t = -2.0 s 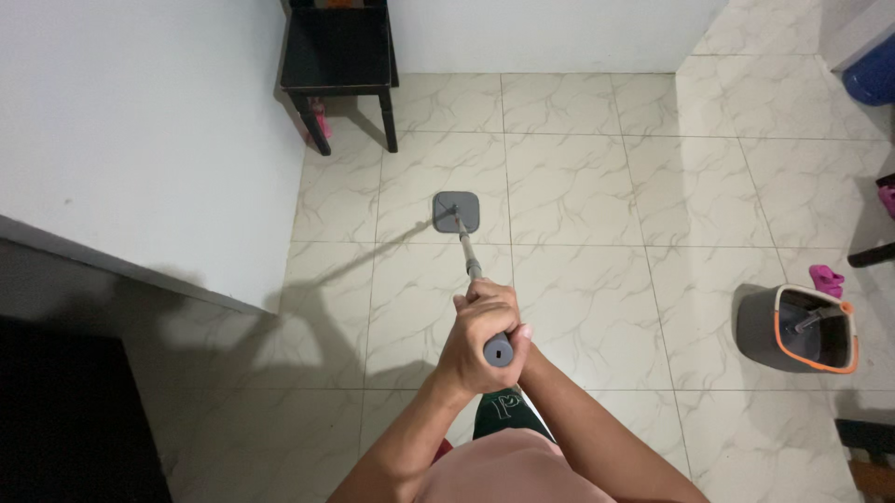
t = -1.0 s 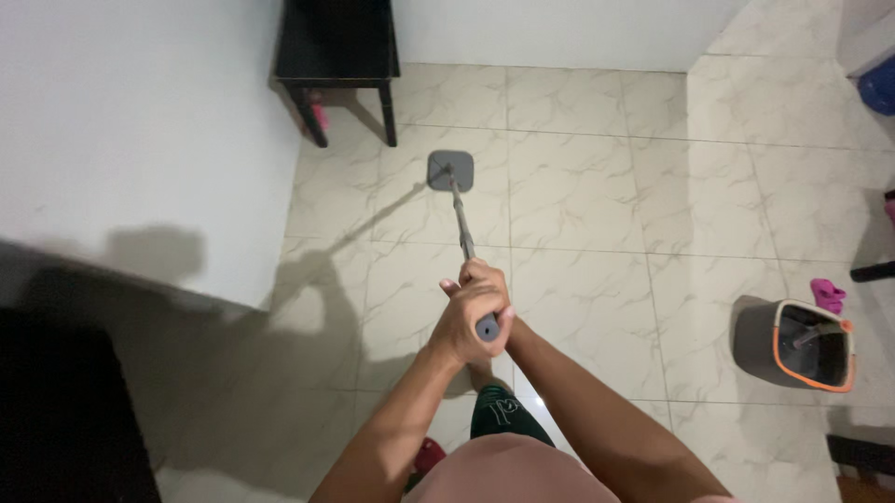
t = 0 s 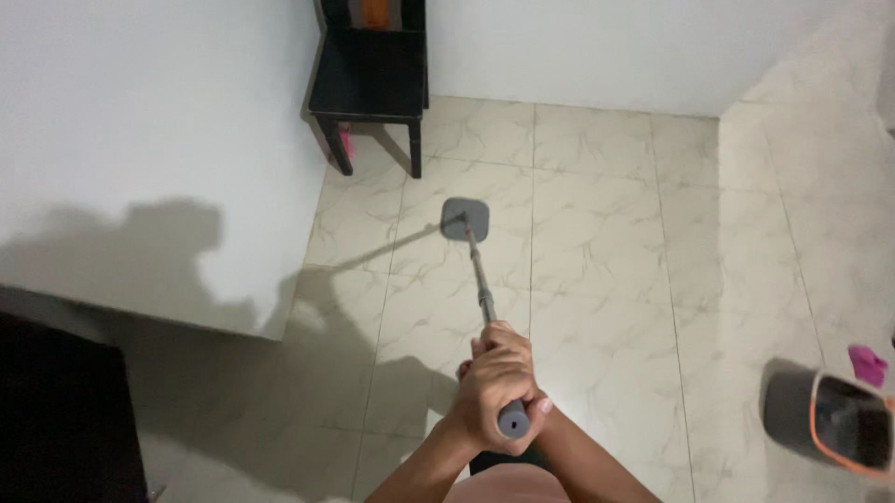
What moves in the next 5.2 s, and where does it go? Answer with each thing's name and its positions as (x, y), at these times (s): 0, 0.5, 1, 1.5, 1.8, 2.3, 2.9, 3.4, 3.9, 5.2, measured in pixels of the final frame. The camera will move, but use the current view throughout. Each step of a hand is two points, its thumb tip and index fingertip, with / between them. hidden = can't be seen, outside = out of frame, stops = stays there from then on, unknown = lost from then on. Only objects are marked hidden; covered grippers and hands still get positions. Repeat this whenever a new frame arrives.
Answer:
gray flat mop with long handle: (481, 281) (478, 218) (475, 278) (401, 318) (398, 310) (452, 271) (457, 304) (446, 337) (439, 308) (374, 351)
left hand: (541, 399)/(520, 404) (534, 293)/(525, 295) (544, 356)/(535, 360) (496, 442)/(463, 433) (481, 441)/(456, 440) (522, 366)/(508, 366) (535, 393)/(524, 396) (535, 429)/(516, 434) (530, 432)/(506, 435) (469, 443)/(459, 453)
right hand: (473, 332)/(492, 350) (473, 263)/(492, 269) (472, 319)/(498, 331) (409, 368)/(426, 380) (404, 363)/(427, 378) (457, 326)/(460, 333) (451, 353)/(477, 355) (456, 411)/(462, 405) (440, 376)/(466, 380) (389, 428)/(408, 415)

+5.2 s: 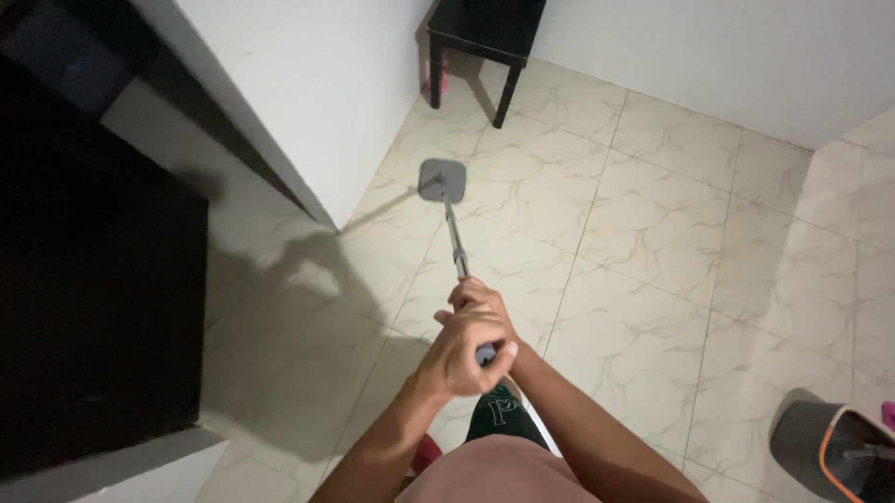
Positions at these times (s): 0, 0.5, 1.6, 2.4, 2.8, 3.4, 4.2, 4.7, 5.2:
gray flat mop with long handle: (456, 243) (452, 304) (507, 236) (500, 312) (484, 258) (441, 172) (470, 367) (366, 324) (415, 199)
left hand: (512, 348)/(498, 354) (533, 445)/(509, 444) (572, 330)/(560, 330) (557, 473)/(530, 474) (526, 380)/(500, 393) (476, 263)/(459, 272) (514, 494)/(501, 495) outside/(352, 500) (400, 320)/(392, 318)
right hand: (438, 317)/(458, 314) (450, 370)/(474, 385) (499, 293)/(513, 292) (470, 357)/(491, 378) (460, 313)/(477, 331) (420, 245)/(442, 243) (439, 400)/(474, 419) (344, 385)/(371, 410) (383, 282)/(401, 283)

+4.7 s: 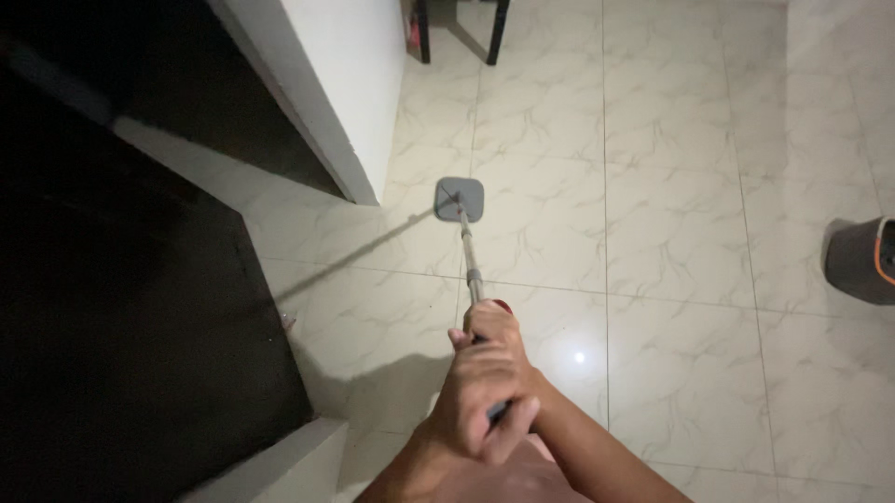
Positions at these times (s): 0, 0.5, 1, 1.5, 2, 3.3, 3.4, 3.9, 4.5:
gray flat mop with long handle: (471, 261) (461, 163) (477, 147) (516, 243) (594, 360) (548, 268) (558, 297) (607, 450) (663, 447)
left hand: (528, 400)/(508, 406) (477, 270)/(469, 270) (497, 245)/(489, 249) (558, 345)/(537, 356) outside (563, 368)/(554, 371) (577, 402)/(564, 407) outside outside
right hand: (452, 329)/(483, 345) (440, 250)/(456, 247) (448, 233)/(472, 226) (477, 305)/(508, 313) (550, 412)/(582, 429) (497, 338)/(528, 339) (504, 364)/(537, 368) (551, 485)/(573, 491) (612, 491)/outside

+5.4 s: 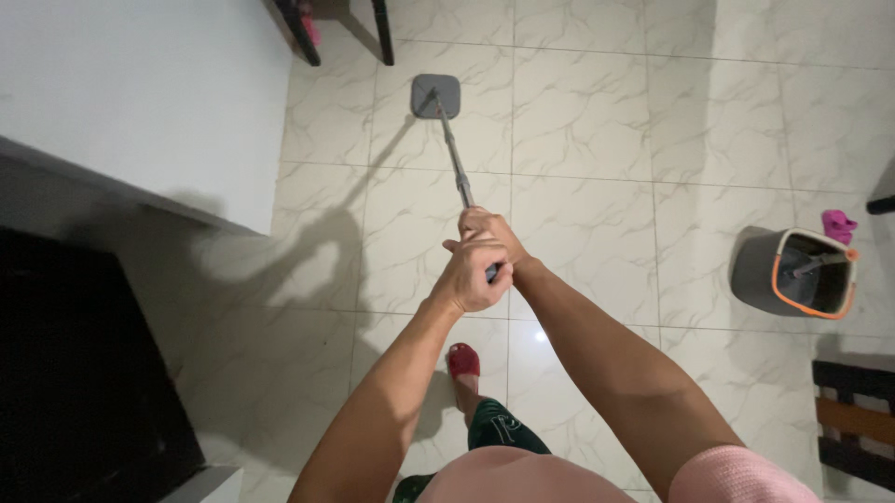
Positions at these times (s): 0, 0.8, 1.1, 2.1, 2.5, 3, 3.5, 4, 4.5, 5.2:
gray flat mop with long handle: (459, 169) (544, 359) (662, 483) (625, 219) (598, 182) (641, 341) outside outside (678, 279) (636, 246)
left hand: (507, 269)/(495, 272) (618, 498)/(594, 500) outside (687, 327)/(666, 330) (657, 265)/(641, 271) (713, 452)/(692, 453) outside outside (734, 420)/(722, 420) (683, 361)/(676, 364)
right hand: (449, 246)/(470, 237) (520, 417)/(550, 420) outside (596, 284)/(611, 286) (574, 245)/(587, 243) (594, 387)/(630, 393) outside outside (636, 352)/(658, 351) (608, 336)/(630, 322)

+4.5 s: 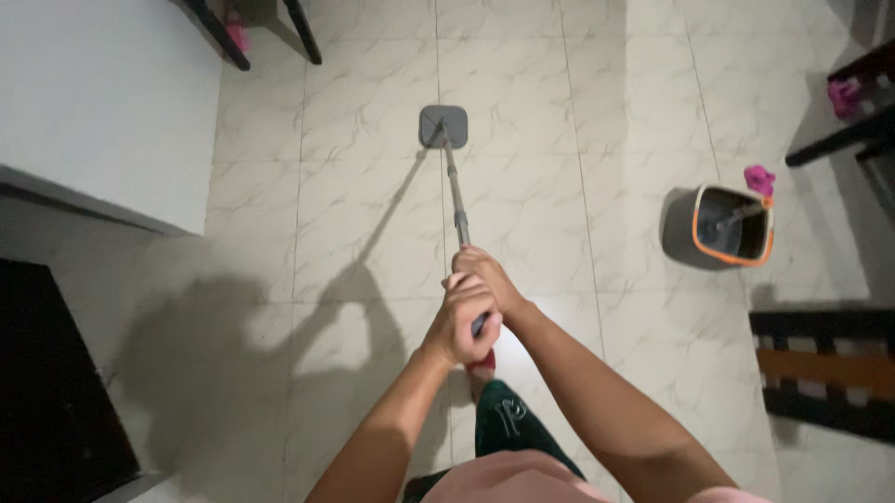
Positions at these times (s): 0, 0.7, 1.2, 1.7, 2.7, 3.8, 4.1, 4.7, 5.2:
gray flat mop with long handle: (457, 203) (436, 181) (392, 354) outside (325, 252) outside outside (212, 345) (184, 226)
left hand: (496, 323)/(485, 325) (479, 282)/(472, 286) (450, 502)/outside outside (392, 359)/(381, 365) outside outside outside (240, 333)/(230, 340)
right hand: (449, 284)/(467, 279) (429, 274)/(448, 258) (380, 444)/(410, 431) outside (348, 324)/(360, 315) outside outside (245, 404)/(272, 409) (220, 319)/(226, 295)

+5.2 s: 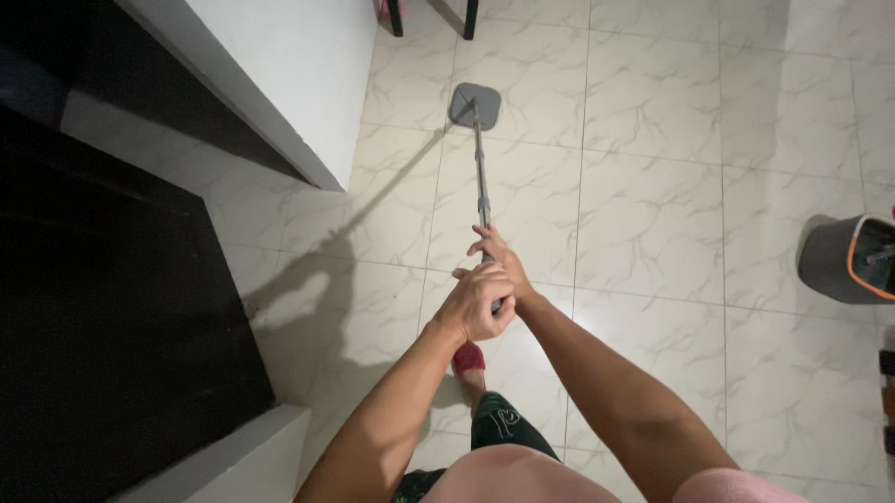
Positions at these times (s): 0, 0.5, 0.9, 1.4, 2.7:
gray flat mop with long handle: (482, 189) (506, 258) (538, 396) (514, 437) (517, 276)
left hand: (508, 302)/(498, 304) (557, 380)/(539, 387) outside outside (568, 394)/(551, 397)
right hand: (459, 275)/(472, 256) (481, 343)/(508, 328) (509, 451)/(544, 453) (481, 491)/outside (487, 345)/(523, 338)

